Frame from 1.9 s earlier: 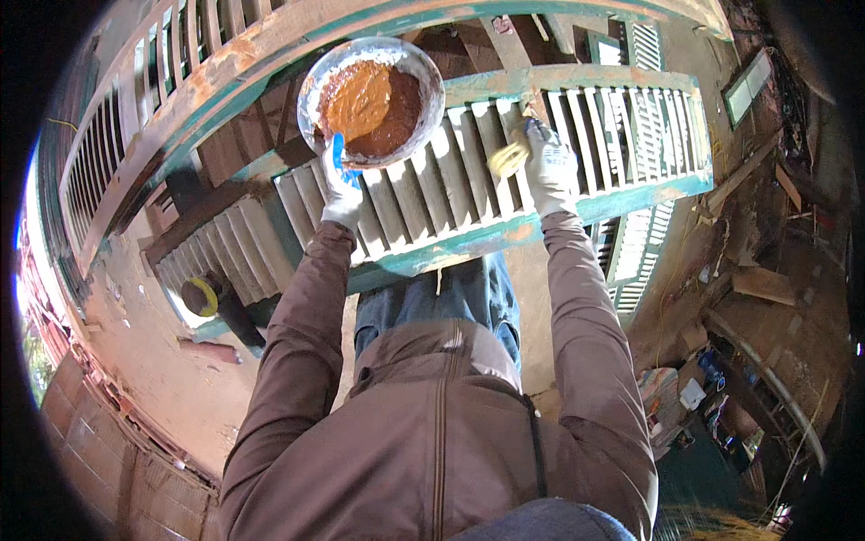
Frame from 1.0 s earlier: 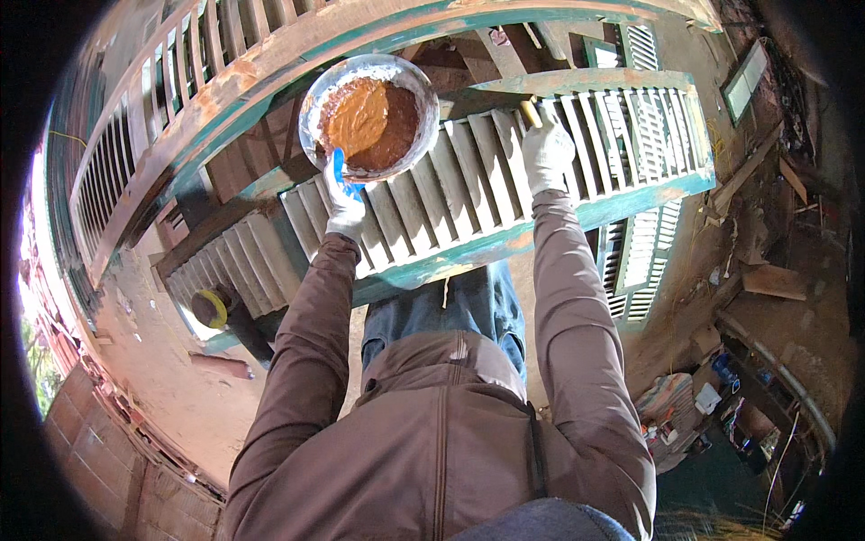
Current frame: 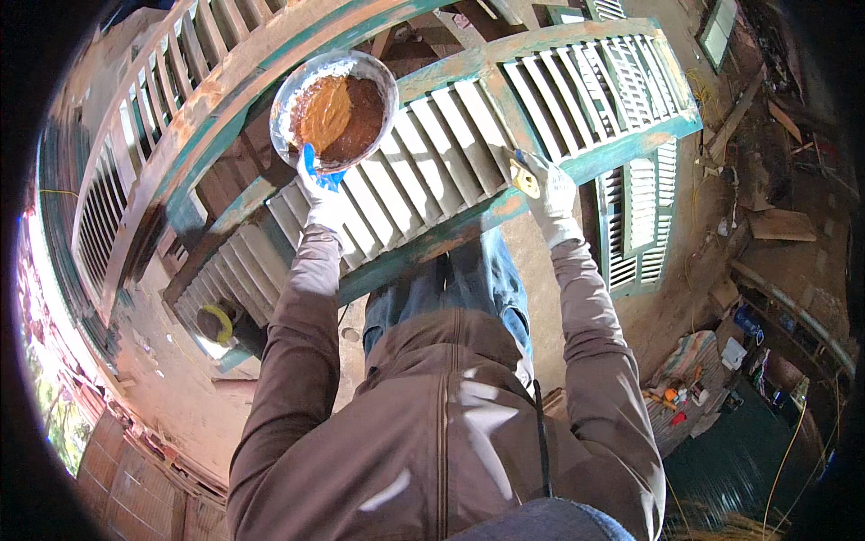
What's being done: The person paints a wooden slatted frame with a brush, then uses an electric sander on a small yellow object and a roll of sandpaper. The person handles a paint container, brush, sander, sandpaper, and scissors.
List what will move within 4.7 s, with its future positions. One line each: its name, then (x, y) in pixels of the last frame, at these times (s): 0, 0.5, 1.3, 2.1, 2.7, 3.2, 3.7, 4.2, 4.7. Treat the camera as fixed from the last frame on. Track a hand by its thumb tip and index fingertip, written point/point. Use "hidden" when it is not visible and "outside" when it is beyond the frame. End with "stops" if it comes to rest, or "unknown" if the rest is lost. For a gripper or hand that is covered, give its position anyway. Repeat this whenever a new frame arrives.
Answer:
metal bowl of brown filler paste: (334, 112) (331, 109) (333, 106) (328, 107) (327, 107) (424, 230) (422, 267) (454, 310) (434, 299)
yellow-handled putty knife: (522, 173) (507, 165) (499, 118) (545, 219) (560, 211) (598, 204) (538, 152) (534, 206) (522, 231)
left hand: (300, 151)/(309, 135) (298, 146)/(309, 130) (300, 141)/(310, 126) (300, 140)/(306, 124) (302, 142)/(321, 125) (396, 255)/(389, 235) (410, 303)/(402, 272) (434, 333)/(434, 310) (397, 368)/(395, 344)
right hand: (533, 173)/(524, 155) (519, 159)/(512, 141) (516, 122)/(508, 105) (545, 211)/(547, 191) (567, 202)/(563, 183) (569, 206)/(569, 182) (530, 181)/(515, 154) (518, 227)/(516, 218) (519, 254)/(494, 236)

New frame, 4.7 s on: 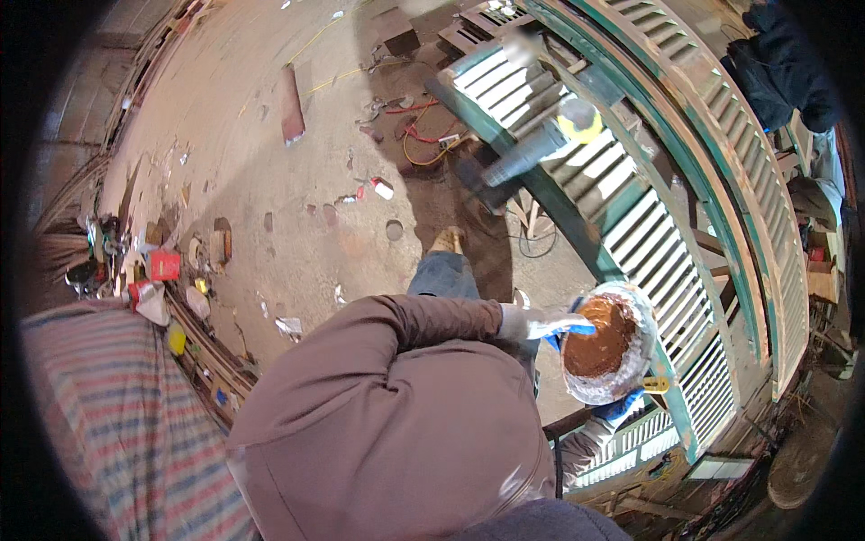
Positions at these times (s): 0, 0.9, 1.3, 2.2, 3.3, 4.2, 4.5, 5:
metal bowl of brown filler paste: (605, 344) (548, 454) (557, 453) (582, 400) (583, 330) (502, 161) (464, 112) (439, 82)
yellow-handled putty knife: (651, 385) (513, 506) (518, 501) (544, 465) (579, 415) (577, 221) (628, 250) (661, 200)
electric sander with yellow disc: (538, 145) (553, 151) (432, 147) (370, 223) (386, 206) (405, 206) hidden hidden
left hand: (572, 334)/(587, 326) (528, 188)/(521, 158) (427, 159)/(446, 173) (357, 219)/(370, 231) (351, 215)/(353, 215) (450, 134)/(466, 139) (425, 108)/(442, 111) (404, 87)/(414, 87)
right hand: (641, 390)/(628, 368) (520, 493)/(529, 481) (528, 487)/(538, 473) (558, 443)/(562, 431) (574, 387)/(576, 368) (569, 204)/(564, 203) (629, 236)/(619, 236) (652, 196)/(649, 212)

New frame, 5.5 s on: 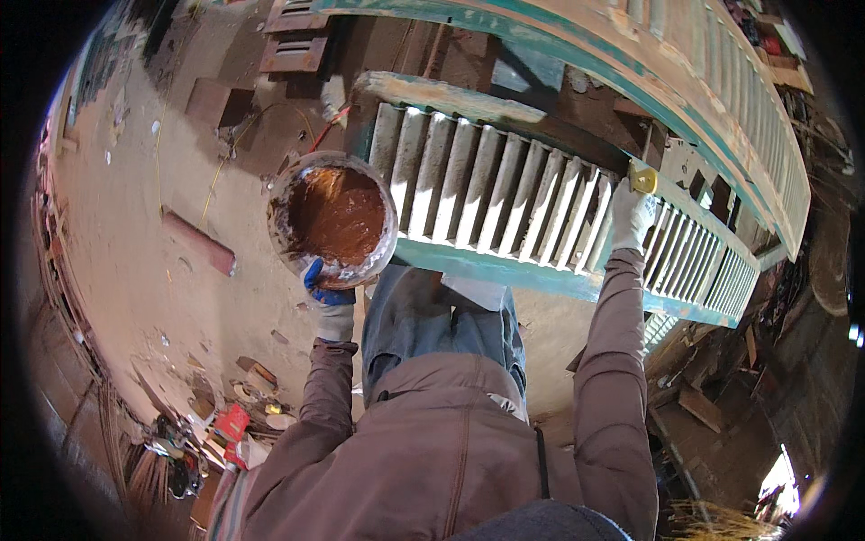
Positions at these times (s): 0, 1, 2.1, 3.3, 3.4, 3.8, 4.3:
metal bowl of brown filler paste: (333, 220) (346, 224) (347, 221) (319, 221) (313, 217) (396, 229) (620, 350)
yellow-handled putty knife: (641, 177) (395, 136) (412, 107) (361, 142) (372, 163) (537, 291) (625, 381)
left hand: (315, 271)/(317, 262) (352, 282)/(344, 272) (352, 280)/(346, 270) (326, 262)/(326, 247) (329, 257)/(319, 247) (362, 288)/(369, 271) (592, 356)/(595, 354)
right hand: (628, 179)/(635, 185) (389, 125)/(376, 110) (411, 100)/(402, 86) (375, 136)/(363, 125) (378, 156)/(369, 129) (520, 283)/(522, 265) (636, 364)/(627, 346)

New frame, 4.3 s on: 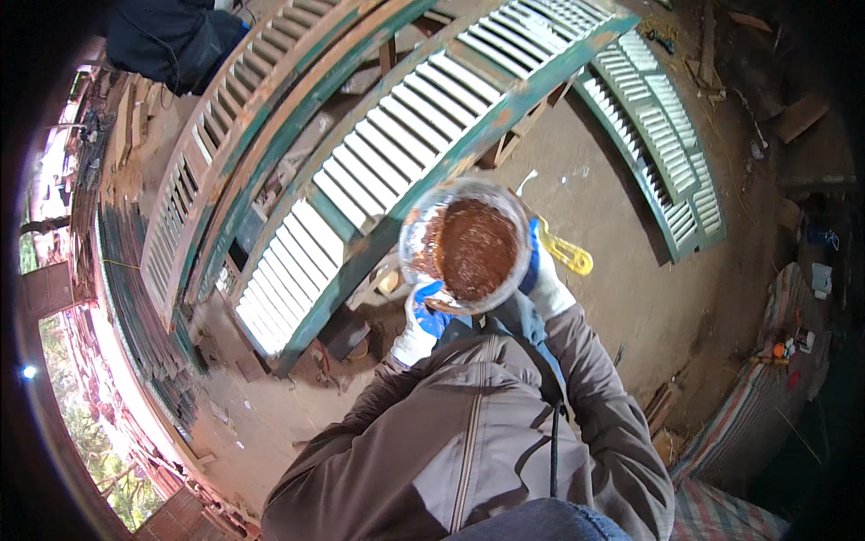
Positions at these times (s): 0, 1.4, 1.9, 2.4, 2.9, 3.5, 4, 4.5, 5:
green louvered shutter with white slats: (403, 135) (403, 135) (403, 135) (403, 135) (404, 132) (399, 111) (410, 85) (445, 96) (454, 101)
sanded brown louvered shutter: (243, 88) (243, 88) (271, 70) (263, 62) stops
left hand: (422, 291)/(430, 286) (311, 77)/(327, 86) (284, 99)/(298, 89) (396, 92)/(373, 96) (383, 101)/(364, 117) (374, 87)/(342, 97) (366, 91)/(317, 95) (406, 134)/(369, 123) (421, 121)/(386, 103)

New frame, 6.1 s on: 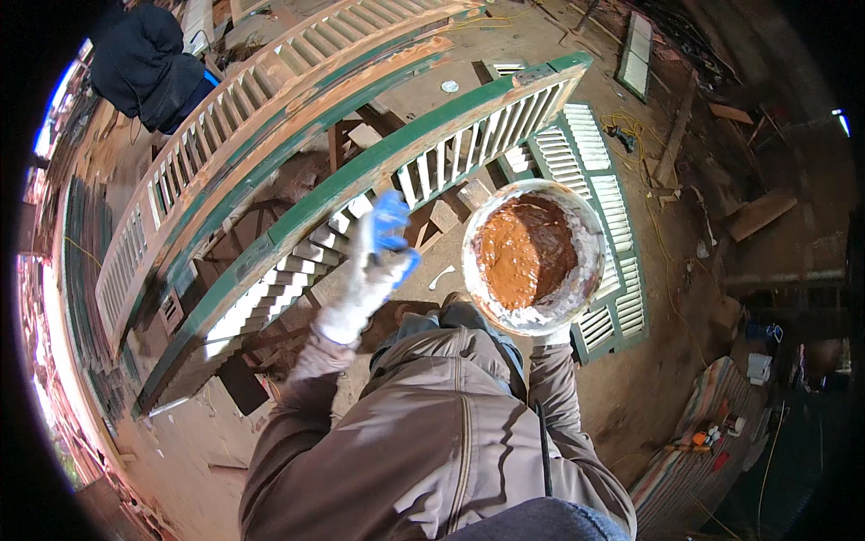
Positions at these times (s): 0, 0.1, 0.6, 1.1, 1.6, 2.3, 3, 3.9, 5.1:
metal bowl of brown filler paste: hidden hidden (498, 203) (580, 160) (485, 129) (367, 112) (366, 119) (369, 120) (377, 108)
yellow-handled putty knife: hidden hidden (637, 264) (594, 171) (651, 121) (603, 95) (591, 110) (591, 90) (595, 66)
left hand: (412, 249)/(388, 200) (448, 266)/(444, 225) (449, 225)/(441, 189) (566, 175)/(518, 144) (459, 173)/(434, 149) (359, 157)/(325, 149) (355, 171)/(325, 163) (356, 175)/(331, 164) (362, 159)/(336, 149)

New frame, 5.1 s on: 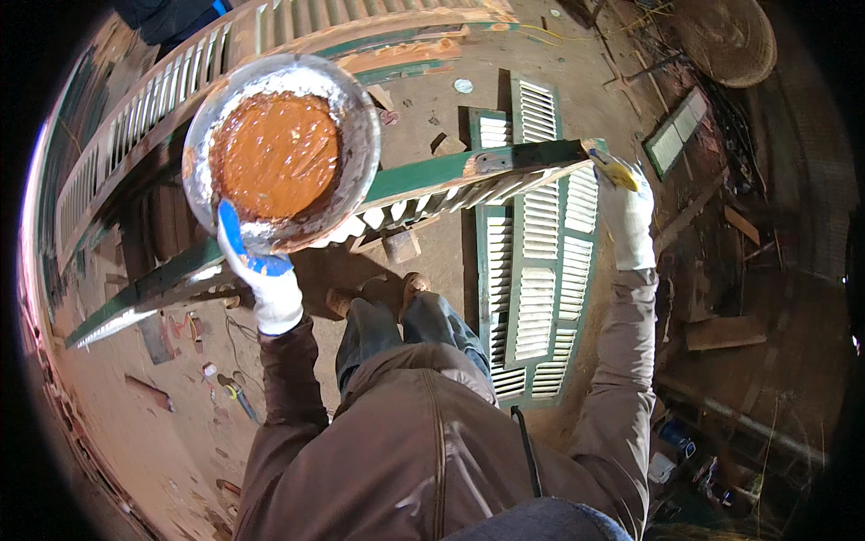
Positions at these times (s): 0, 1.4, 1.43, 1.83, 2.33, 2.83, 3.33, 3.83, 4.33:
metal bowl of brown filler paste: (281, 154) (92, 277) (94, 278) (98, 272) (101, 271) (105, 259) (119, 386) (164, 407) (159, 391)
yellow-handled putty knife: (608, 166) (319, 280) (320, 284) (322, 288) (329, 300) (340, 246) (187, 280) (141, 408) (154, 393)
left hand: (238, 230)/(224, 201) (99, 313)/(82, 309) (101, 310)/(83, 306) (104, 308)/(89, 299) (107, 311)/(90, 306) (110, 311)/(111, 299) (132, 417)/(123, 399) (178, 432)/(168, 426) (165, 420)/(158, 407)
right hand: (607, 166)/(608, 159) (320, 250)/(298, 225) (322, 251)/(299, 226) (322, 256)/(308, 223) (327, 274)/(320, 241) (324, 250)/(324, 225) (184, 300)/(186, 269) (142, 411)/(132, 406) (152, 394)/(143, 387)

